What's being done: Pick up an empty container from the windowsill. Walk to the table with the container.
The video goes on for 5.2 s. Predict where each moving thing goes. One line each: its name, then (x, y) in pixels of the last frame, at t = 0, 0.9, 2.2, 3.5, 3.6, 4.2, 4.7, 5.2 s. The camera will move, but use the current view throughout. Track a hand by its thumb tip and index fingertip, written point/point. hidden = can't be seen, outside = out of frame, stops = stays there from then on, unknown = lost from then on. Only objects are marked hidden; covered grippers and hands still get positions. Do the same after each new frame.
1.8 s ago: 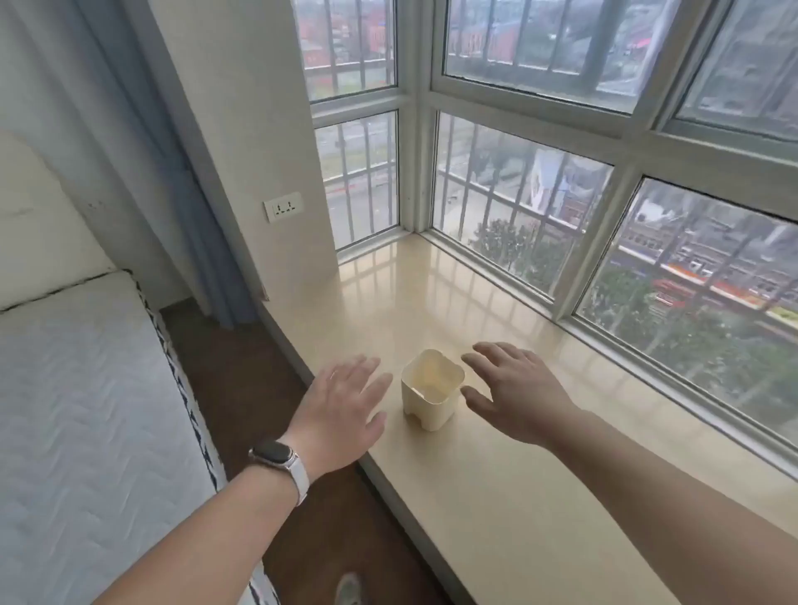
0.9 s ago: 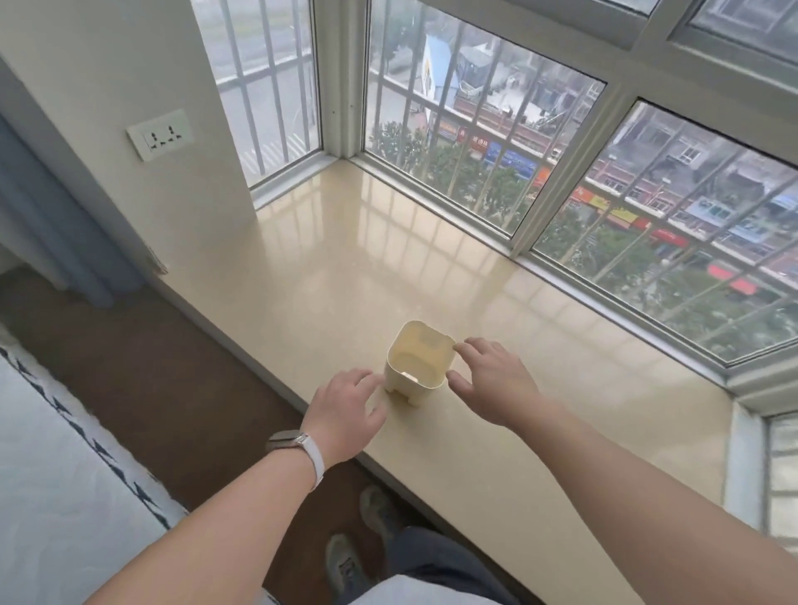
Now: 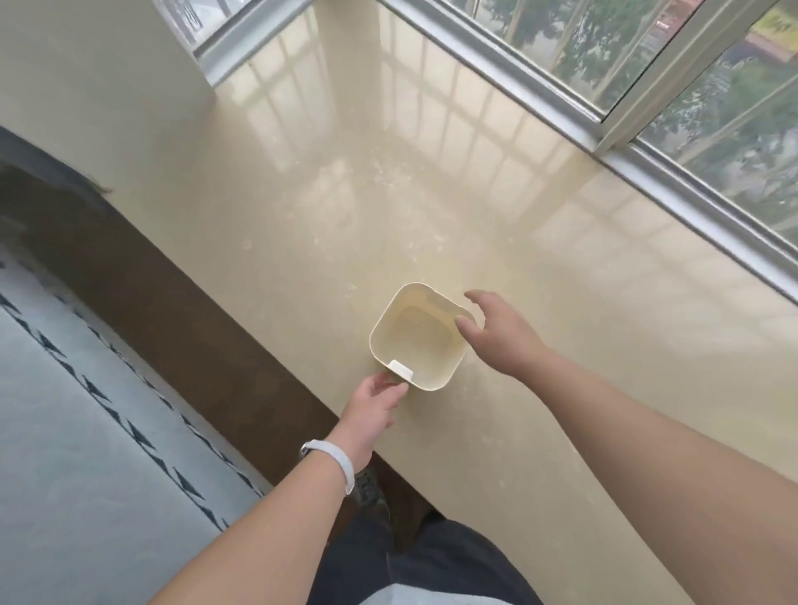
cream square plastic container: (420, 337) (416, 332) (477, 442) outside outside outside outside outside
left hand: (404, 384)/(397, 372) (397, 368)/(391, 350) (393, 449)/(402, 442) outside outside outside outside outside
right hand: (459, 317)/(467, 290) (457, 343)/(456, 322) (511, 591)/(548, 515) outside outside unknown

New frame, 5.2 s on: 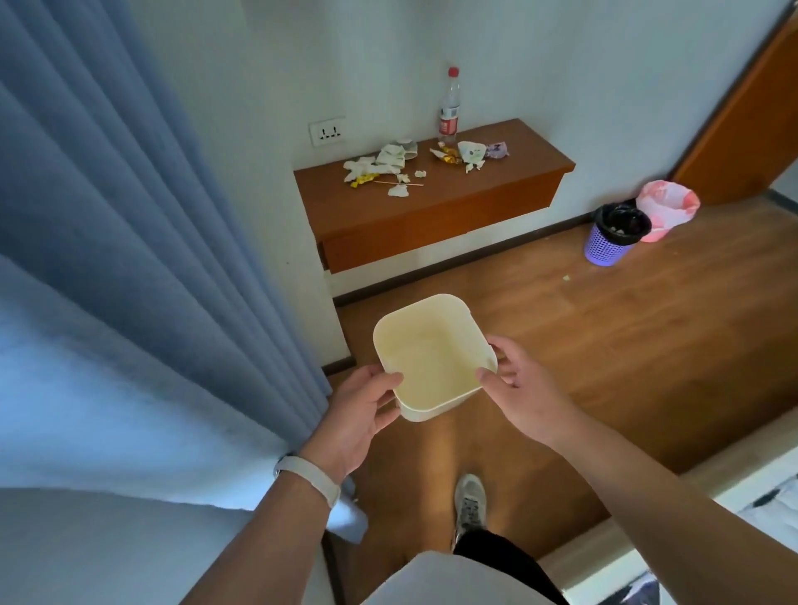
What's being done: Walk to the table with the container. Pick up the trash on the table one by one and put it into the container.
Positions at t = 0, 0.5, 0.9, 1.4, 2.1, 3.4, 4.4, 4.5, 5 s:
cream square plastic container: (434, 357) (534, 268) (580, 237) (588, 178) (509, 124) (453, 120) (442, 115) (443, 113) (454, 103)
flattened printed paper cup: (471, 152) (471, 152) (471, 152) (471, 152) (471, 152) (471, 152) (475, 138) (475, 126) (471, 69)
left hand: (398, 378)/(402, 369) (505, 278)/(495, 277) (545, 247)/(543, 247) (554, 191)/(557, 191) (485, 143)/(485, 143) (449, 123)/(445, 129) (436, 117)/(431, 124) (437, 114)/(431, 122) (447, 105)/(440, 112)
right hand: (474, 372)/(473, 342) (575, 281)/(567, 256) (613, 251)/(618, 223) (621, 182)/(622, 160) (537, 118)/(532, 107) (476, 134)/(471, 131) (479, 139)/(479, 137) (479, 128)/(479, 125) (472, 72)/(472, 68)

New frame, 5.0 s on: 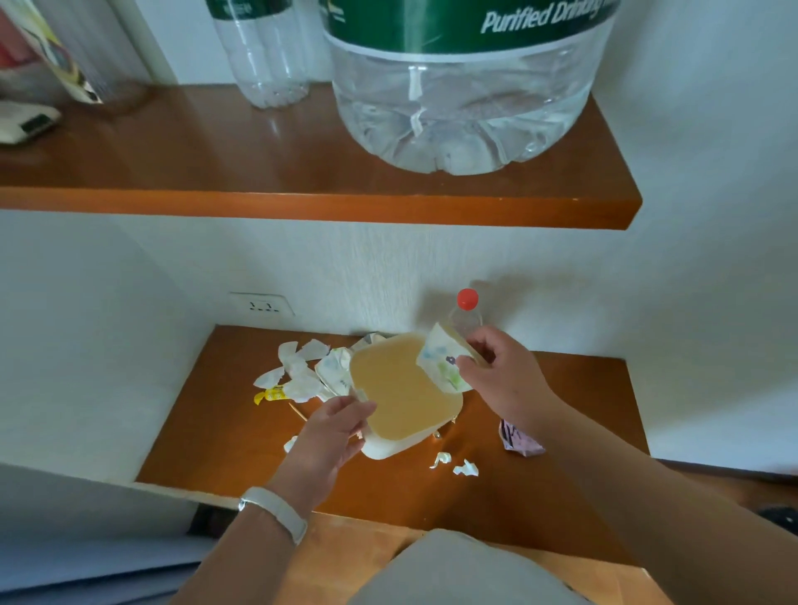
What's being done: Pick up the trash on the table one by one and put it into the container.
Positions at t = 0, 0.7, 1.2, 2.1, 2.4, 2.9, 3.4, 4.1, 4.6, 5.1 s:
cream square plastic container: (403, 393) (402, 405) (414, 413) (432, 408) (434, 410) (412, 410) (384, 422) (378, 438) (371, 434) (343, 433)
flattened printed paper cup: (446, 359) (425, 410) (430, 419) (450, 415) (448, 419) (425, 423) (402, 426) (400, 441) (384, 437) (367, 433)
pink-purple snack wrapper: (520, 438) (515, 434) (512, 432) (526, 432) (506, 376) (419, 420) (388, 436) (385, 450) (384, 446) (350, 443)
small crumpled white tissue scrap: (465, 469) (465, 469) (465, 469) (465, 469) (465, 469) (465, 469) (465, 469) (466, 458) (400, 424) hidden
left hand: (374, 405)/(368, 401) (375, 416)/(369, 409) (385, 419)/(378, 413) (404, 410)/(398, 407) (408, 413)/(401, 409) (393, 417)/(386, 414) (356, 431)/(351, 431) (349, 447)/(344, 448) (353, 441)/(350, 439) (316, 443)/(316, 442)
right hand: (458, 358)/(459, 353) (461, 405)/(469, 392) (522, 436)/(525, 412) (531, 436)/(536, 447) (505, 385)/(512, 383) (433, 429)/(430, 428) (474, 464)/(470, 442) (466, 464)/(464, 455) (393, 430)/(392, 416) (389, 424)/(385, 409)

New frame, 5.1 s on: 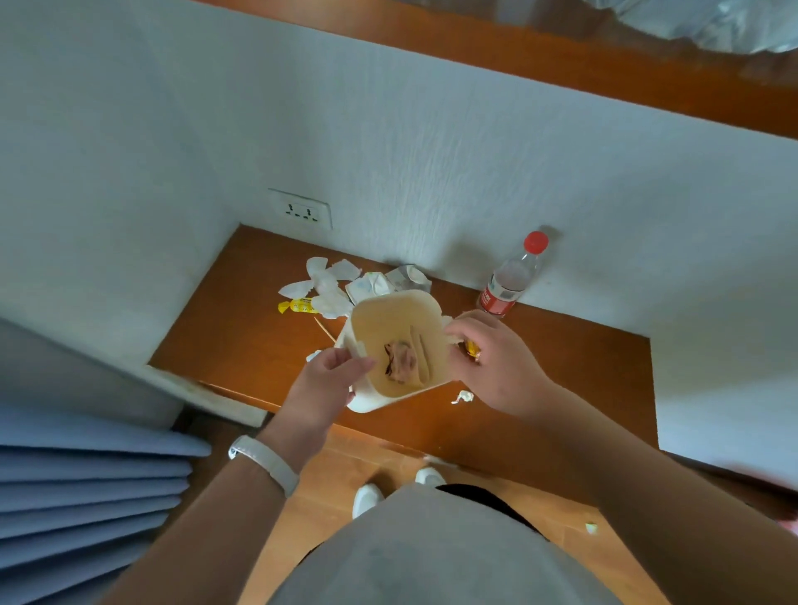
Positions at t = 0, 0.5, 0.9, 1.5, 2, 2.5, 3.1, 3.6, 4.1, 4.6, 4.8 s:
cream square plastic container: (395, 349) (395, 352) (396, 361) (414, 346) (418, 343) (411, 350) (427, 338) (416, 335) (410, 335) (403, 331) (400, 333)
flattened printed paper cup: (419, 354) (416, 356) (417, 361) (437, 346) (436, 342) (428, 347) (446, 335) (437, 321) (415, 324) (405, 320) (403, 323)
pink-purple snack wrapper: (399, 361) (400, 365) (402, 371) (421, 355) (423, 353) (417, 359) (434, 346) (423, 338) (404, 346) (393, 350) (392, 353)
small twisted white tissue scrap: (464, 397) (465, 397) (463, 397) (445, 322) (447, 364) (438, 373) (453, 359) (445, 351) (436, 342) (425, 338) (424, 340)
gold candy wrapper: (471, 348) (471, 348) (471, 348) hidden hidden (468, 335) (480, 314) (436, 343) (418, 370) (411, 367) (410, 368)
left hand: (368, 353)/(366, 353) (367, 362)/(362, 365) (367, 372)/(362, 377) (393, 354)/(388, 361) (395, 354)/(390, 362) (388, 366)/(382, 372) (404, 347)/(398, 354) (396, 345)/(392, 351) (386, 346)/(382, 351) (378, 345)/(375, 350) (376, 349)/(372, 353)
right hand: (448, 348)/(443, 333) (468, 403)/(461, 383) (466, 400)/(461, 391) (451, 328)/(443, 317) (466, 320)/(460, 313) (464, 348)/(476, 340) (483, 325)/(487, 317) (451, 351)/(446, 337) (465, 323)/(459, 314) (455, 360)/(464, 350) (447, 359)/(462, 353)

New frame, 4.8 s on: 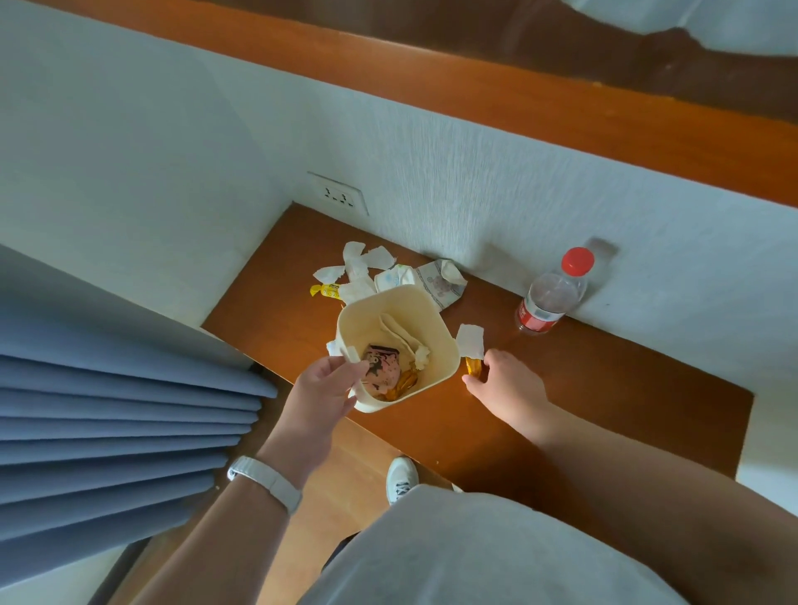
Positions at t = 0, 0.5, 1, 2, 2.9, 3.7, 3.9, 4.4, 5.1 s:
cream square plastic container: (395, 347) (399, 354) (413, 357) (402, 370) (277, 410) (236, 382) (215, 370) (219, 349) (238, 342)
flattened printed paper cup: (400, 336) (404, 343) (419, 343) (407, 356) (281, 395) (238, 368) (218, 355) (220, 336) (242, 330)
pink-purple snack wrapper: (382, 367) (386, 373) (399, 375) (384, 380) (265, 427) (221, 396) (202, 380) (204, 362) (225, 355)
small twisted white tissue scrap: (421, 357) (424, 364) (438, 368) (430, 381) (310, 406) (263, 384) (258, 374) (246, 350) (267, 342)
gold candy wrapper: (401, 384) (406, 390) (416, 395) (398, 412) (288, 443) (235, 418) (213, 406) (219, 386) (240, 376)
gold candy wrapper with white paper scrap: (473, 359) (483, 359) (481, 322) (416, 397) (301, 427) (254, 402) (233, 389) (236, 368) (256, 361)
small white tissue wad: hidden hidden hidden hidden (398, 358) (280, 345) (246, 352) (213, 367) (233, 359)
left hand: (363, 361)/(363, 363) (367, 367)/(366, 368) (380, 365)/(379, 365) (370, 380)/(369, 383) (246, 433)/(252, 436) (205, 399)/(215, 400) (191, 386)/(202, 390) (190, 369)/(199, 372) (206, 362)/(214, 366)
right hand: (463, 372)/(484, 368) (491, 365)/(493, 359) (495, 333)/(498, 325) (441, 349)/(436, 337) (402, 375)/(393, 350) (286, 352)/(287, 344) (254, 357)/(256, 348) (324, 328)/(327, 318) (380, 342)/(379, 336)

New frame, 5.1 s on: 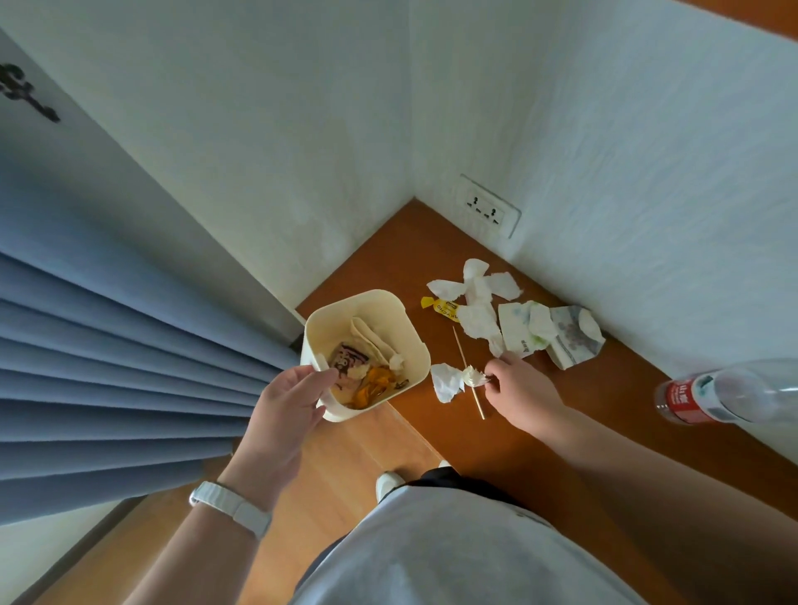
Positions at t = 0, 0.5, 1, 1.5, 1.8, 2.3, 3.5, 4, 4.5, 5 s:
cream square plastic container: (365, 353) (353, 360) (338, 365) (319, 367) (319, 369) (328, 371) (371, 362) (490, 371) (591, 390) (571, 387)
flattened printed paper cup: (372, 341) (358, 347) (342, 350) (318, 341) (323, 353) (330, 357) (376, 336) (502, 356) (608, 378) (587, 376)
pink-purple snack wrapper: (349, 364) (334, 371) (318, 373) (306, 371) (298, 377) (306, 380) (352, 364) (461, 372) (561, 385) (542, 385)
small twisted white tissue scrap: (397, 362) (383, 368) (368, 371) (356, 373) (349, 374) (357, 379) hidden (520, 394) (622, 418) (601, 414)
gold candy wrapper: (364, 394) (351, 401) (336, 405) (323, 411) (327, 400) (333, 403) hidden (486, 412) (583, 430) (564, 426)
gold candy wrapper with white paper scrap: (380, 379) (368, 386) (352, 390) (335, 401) (338, 391) (345, 394) (385, 401) (501, 408) (600, 430) (582, 425)
small white tissue wad: (357, 371) (343, 378) (327, 383) (316, 383) (309, 383) (317, 387) hidden hidden hidden hidden
small folded white tissue scrap: (473, 377) (466, 383) (425, 340) (315, 388) (310, 415) (316, 417) (364, 416) (469, 418) (570, 435) (554, 434)
larger white tissue piece: (446, 382) (446, 382) (446, 382) (446, 382) (446, 382) (439, 385) (372, 373) (484, 375) (581, 392) (562, 390)
left hand: (330, 369)/(333, 372) (318, 376)/(319, 378) (305, 379)/(309, 383) (296, 387)/(300, 389) (290, 388)/(293, 392) (294, 391)/(296, 393) (345, 379)/(348, 379) (450, 368)/(444, 367) (551, 382)/(536, 378) (532, 383)/(517, 380)
right hand: (490, 380)/(488, 372) (476, 386)/(470, 376) (432, 349)/(436, 349) (334, 376)/(324, 355) (404, 354)/(401, 330) (444, 397)/(440, 373) (387, 373)/(383, 361) (565, 381)/(568, 360) (714, 418)/(772, 415) (709, 393)/(764, 386)

